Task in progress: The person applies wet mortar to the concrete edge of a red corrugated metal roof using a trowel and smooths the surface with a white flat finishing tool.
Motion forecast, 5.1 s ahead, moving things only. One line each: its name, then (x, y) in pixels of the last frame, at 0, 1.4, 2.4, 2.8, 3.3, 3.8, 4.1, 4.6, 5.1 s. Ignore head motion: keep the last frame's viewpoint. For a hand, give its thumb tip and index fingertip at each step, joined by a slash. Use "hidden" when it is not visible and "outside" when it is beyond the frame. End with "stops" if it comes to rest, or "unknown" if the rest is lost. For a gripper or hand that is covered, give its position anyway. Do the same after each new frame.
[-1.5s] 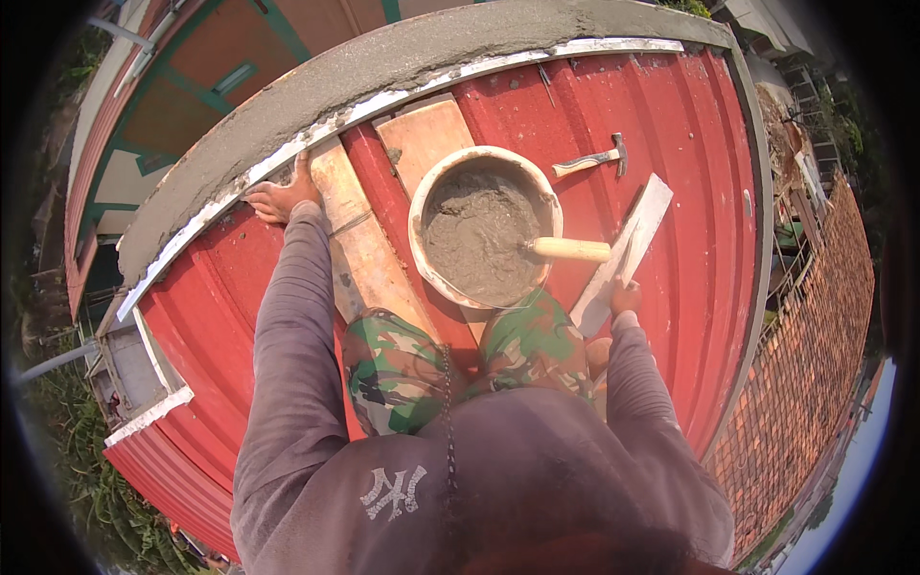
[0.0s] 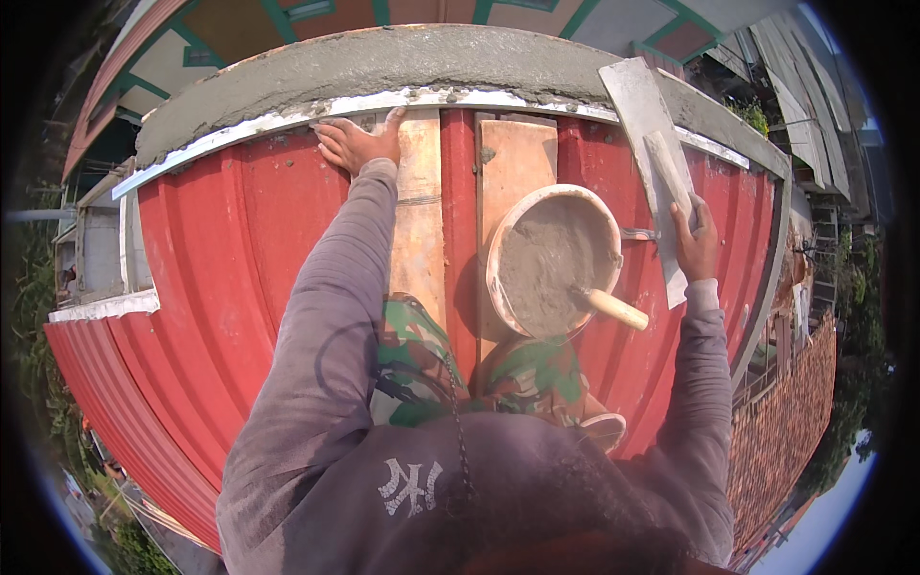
long white flat finishing float: (660, 170) (590, 99) (675, 148) (692, 154) (696, 162) (703, 173) (658, 150) (711, 181) (693, 157)
left hand: (403, 111)/(325, 121) (394, 114)/(320, 123) (389, 115)/(311, 126) stops
right hand: (675, 206)/(685, 196) (607, 107)/(619, 98) (687, 154)/(697, 152) (700, 159)/(709, 159) (702, 161)/(710, 165) (709, 171)/(714, 178) (674, 160)/(683, 158) (716, 174)/(722, 180) (704, 158)/(711, 161)

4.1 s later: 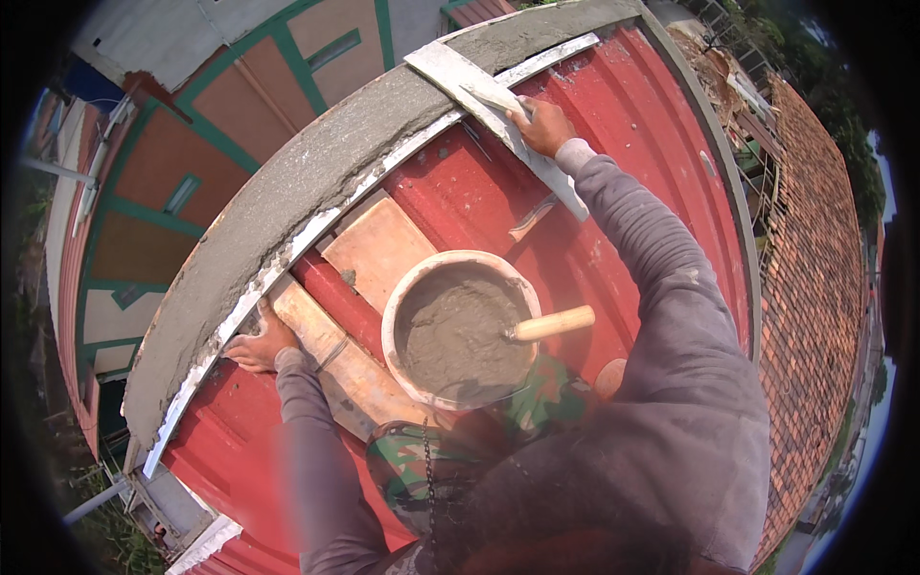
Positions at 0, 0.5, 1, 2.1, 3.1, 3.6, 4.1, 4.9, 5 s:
long white flat finishing float: (497, 112) (570, 89) (535, 84) (545, 75) (496, 83) (421, 123) (477, 101) (374, 136) (379, 128)
right hand: (516, 110)/(524, 97) (568, 79)/(580, 77) (544, 77)/(555, 71) (540, 70)/(553, 67) (499, 76)/(511, 71) (433, 117)/(446, 102) (478, 92)/(491, 84) (395, 134)/(390, 113) (402, 128)/(395, 107)

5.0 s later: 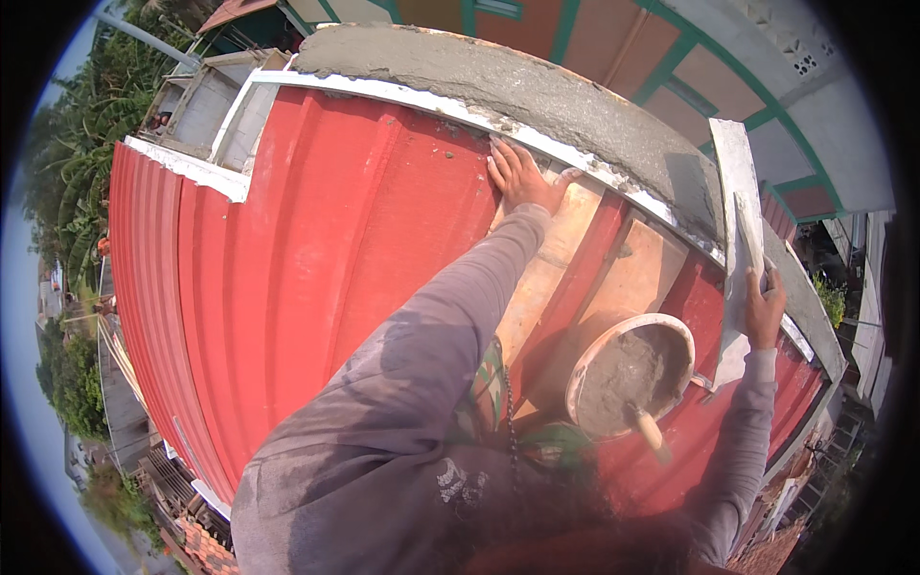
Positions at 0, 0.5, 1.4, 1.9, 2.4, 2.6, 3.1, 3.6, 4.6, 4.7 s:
long white flat finishing float: (745, 244) (481, 70) (524, 90) (449, 80) (425, 79) (482, 89) (635, 146) (597, 132) (780, 347) (782, 356)
left hand: (580, 172)/(510, 141) (572, 174)/(519, 142) (562, 191)/(514, 159) (530, 191)/(507, 169) (521, 197)/(495, 176) (521, 189)/(496, 168) (565, 188)/(502, 157) (541, 188)/(492, 161) (551, 170)/(484, 142) (553, 170)/(485, 142)
right hand: (752, 266)/(760, 251) (495, 64)/(506, 55) (543, 98)/(553, 84) (461, 81)/(469, 69) (418, 80)/(427, 75) (476, 93)/(485, 83) (646, 164)/(654, 149) (595, 149)/(605, 137) (786, 355)/(787, 353) (788, 365)/(788, 365)

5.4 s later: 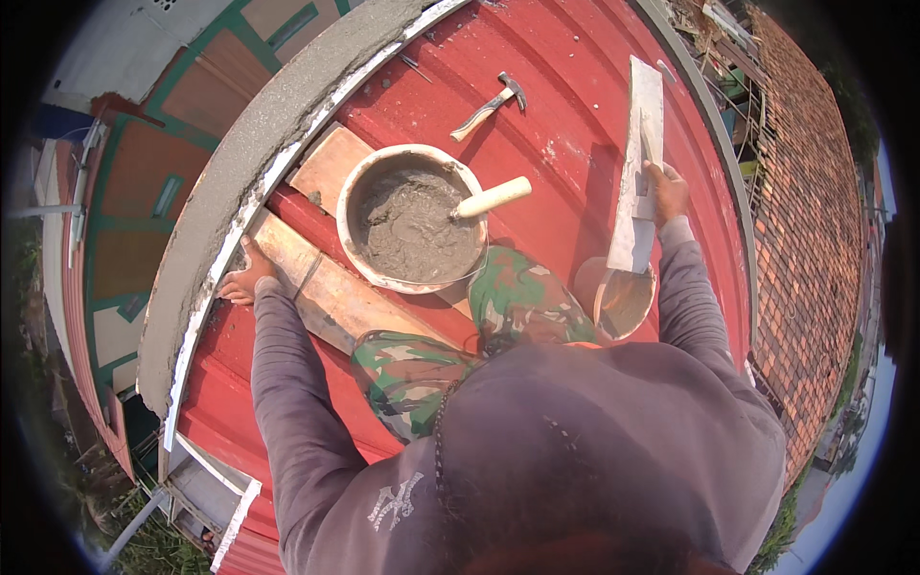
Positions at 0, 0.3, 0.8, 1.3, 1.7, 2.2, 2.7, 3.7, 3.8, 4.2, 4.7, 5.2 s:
long white flat finishing float: (641, 165) (684, 220) (656, 248) (623, 139) (564, 148) (554, 158) (551, 167) (555, 181) stops
left hand: (246, 237)/(220, 285) (238, 246)/(213, 292) (240, 246)/(214, 289) (288, 269)/(244, 298) (354, 313)/(307, 310) (359, 320)/(324, 320) (344, 316)/(324, 310) (357, 290)/(310, 301) (359, 290)/(310, 297) (358, 292)/(311, 298) (363, 305)/(314, 307) (424, 347)/(389, 341)
right hand: (646, 162)/(646, 162) (686, 226)/(685, 228) (664, 253)/(667, 250) (627, 146)/(630, 145) (561, 151)/(572, 150) (548, 154)/(563, 152) (528, 169)/(542, 149) (423, 307)/(396, 273) (415, 290)/(387, 261) (414, 295)/(385, 261) stops

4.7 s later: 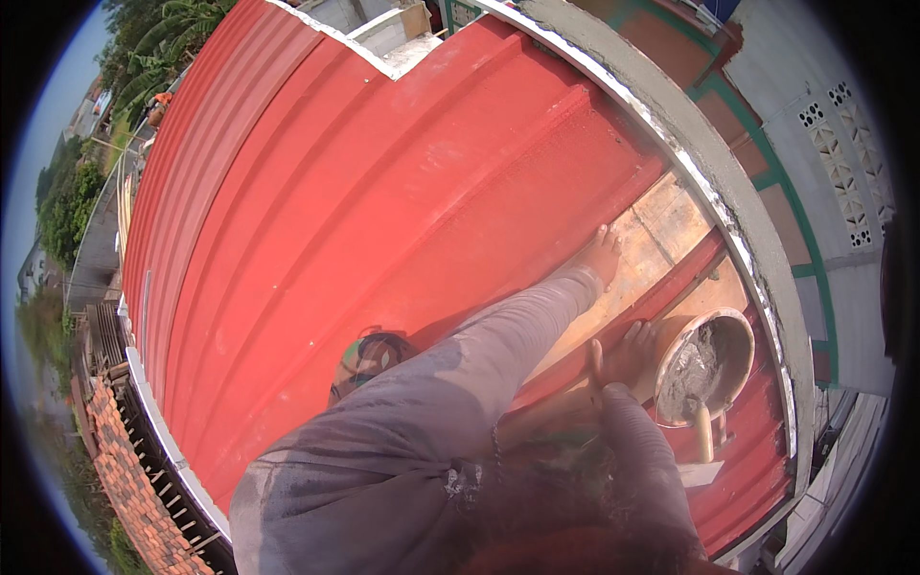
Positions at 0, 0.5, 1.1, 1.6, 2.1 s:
left hand: (605, 287)/(618, 238) (545, 337)/(560, 302) (499, 437)/(514, 388) (517, 426)/(532, 371) (535, 404)/(555, 351)
right hand: (596, 343)/(643, 322) (598, 342)/(643, 323) (598, 339)/(642, 321) (595, 340)/(641, 319) (581, 357)/(619, 327)

